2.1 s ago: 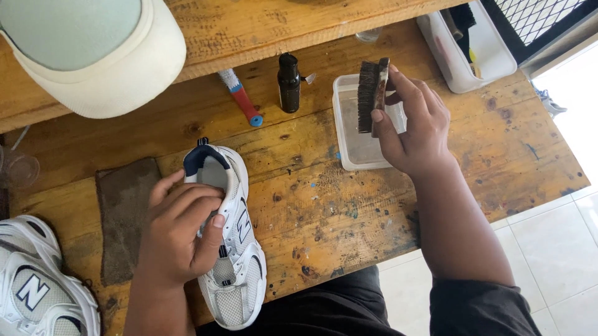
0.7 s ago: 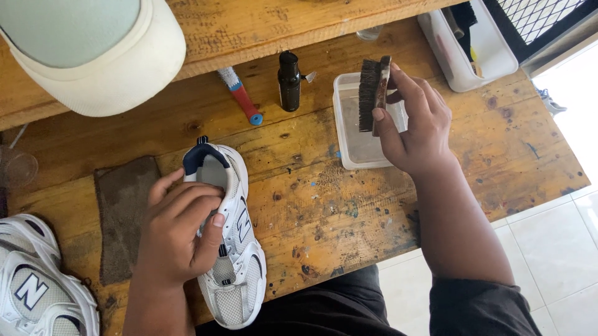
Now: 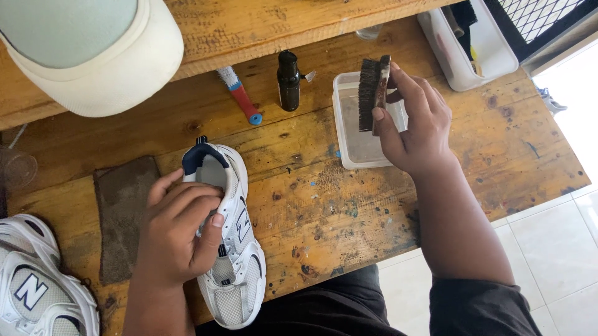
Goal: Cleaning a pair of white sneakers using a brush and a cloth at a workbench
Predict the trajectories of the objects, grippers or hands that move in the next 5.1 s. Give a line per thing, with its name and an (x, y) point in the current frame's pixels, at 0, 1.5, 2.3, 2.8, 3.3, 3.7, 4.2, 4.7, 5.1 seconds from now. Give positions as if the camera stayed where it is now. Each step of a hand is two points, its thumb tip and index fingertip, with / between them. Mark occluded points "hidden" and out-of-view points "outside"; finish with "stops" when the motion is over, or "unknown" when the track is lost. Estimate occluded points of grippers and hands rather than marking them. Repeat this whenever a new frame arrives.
wooden shoe brush with dark bristles: (375, 94) (370, 95) (364, 95) (365, 95) (368, 94) (381, 91) (379, 91) (378, 92) (399, 87)
right hand: (380, 109)/(394, 68) (373, 110)/(388, 79) (366, 112)/(381, 83) (367, 113)/(379, 84) (372, 109)/(385, 82) (382, 108)/(398, 78) (381, 107)/(397, 77) (381, 106)/(393, 78) (398, 103)/(413, 78)

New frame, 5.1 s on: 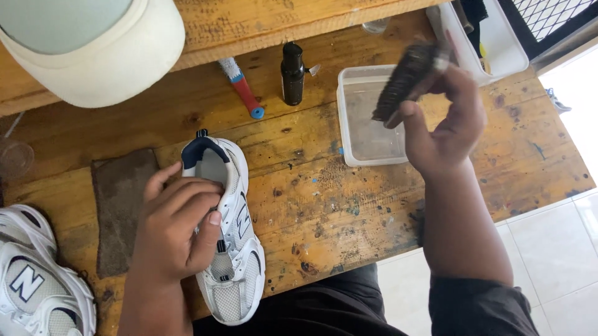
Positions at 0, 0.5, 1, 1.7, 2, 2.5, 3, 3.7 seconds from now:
wooden shoe brush with dark bristles: (408, 84) (398, 85) (389, 85) (400, 80) (434, 80) (467, 112) (376, 119) (286, 164)
left hand: (216, 212)/(221, 208) (215, 211)/(219, 209) (217, 211)/(220, 208) (207, 214)/(219, 208) (207, 213)/(218, 205) (202, 216)/(214, 210) (197, 213)/(211, 210) (196, 219)/(206, 214)
right hand: (407, 100)/(424, 75) (400, 100)/(421, 71) (389, 99)/(412, 69) (392, 100)/(425, 66) (421, 106)/(459, 73) (448, 135)/(514, 117) (368, 136)/(404, 99) (298, 181)/(299, 154)

